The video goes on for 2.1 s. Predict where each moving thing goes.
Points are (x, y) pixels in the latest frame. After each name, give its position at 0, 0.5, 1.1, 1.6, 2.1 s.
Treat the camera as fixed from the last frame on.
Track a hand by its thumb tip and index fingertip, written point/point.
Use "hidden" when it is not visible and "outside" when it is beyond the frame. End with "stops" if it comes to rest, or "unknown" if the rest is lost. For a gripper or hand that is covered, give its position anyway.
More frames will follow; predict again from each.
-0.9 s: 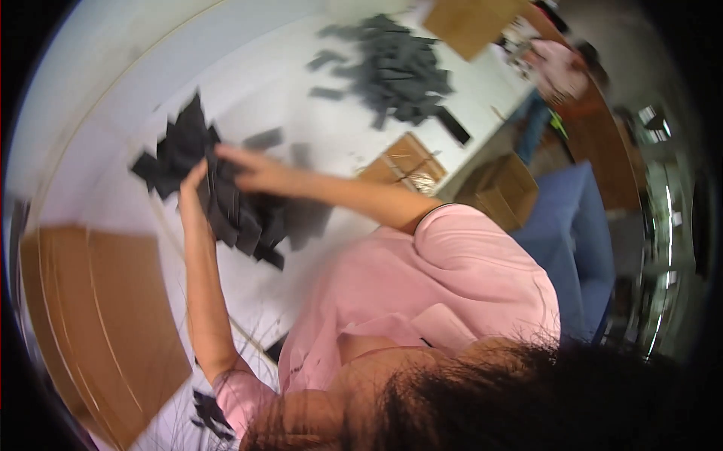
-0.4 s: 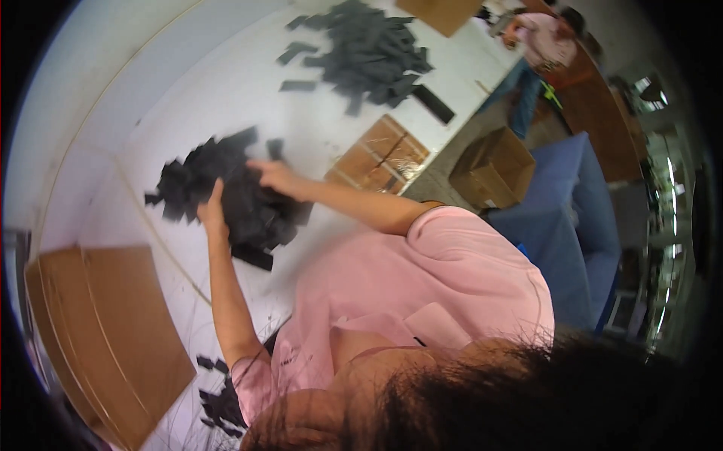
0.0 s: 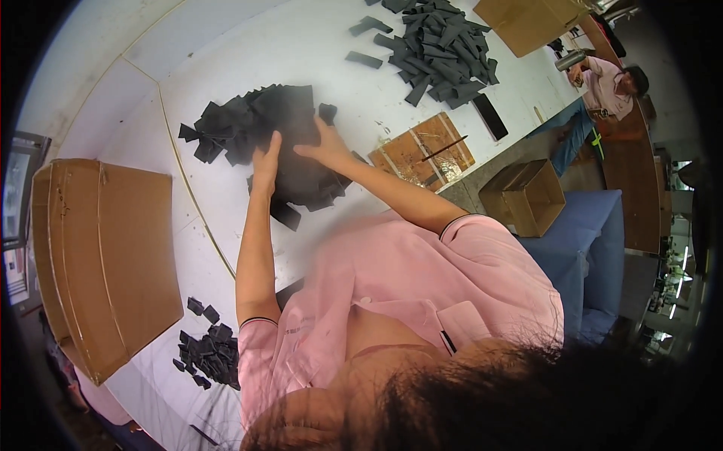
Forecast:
left hand: (272, 134)/(267, 136) (272, 146)/(281, 149) (283, 161)/(275, 172) (289, 140)/(263, 122) (310, 166)/(293, 145)
right hand: (295, 151)/(314, 118) (295, 146)/(310, 130) (323, 146)/(329, 139) (324, 145)/(346, 112) (316, 162)/(319, 136)

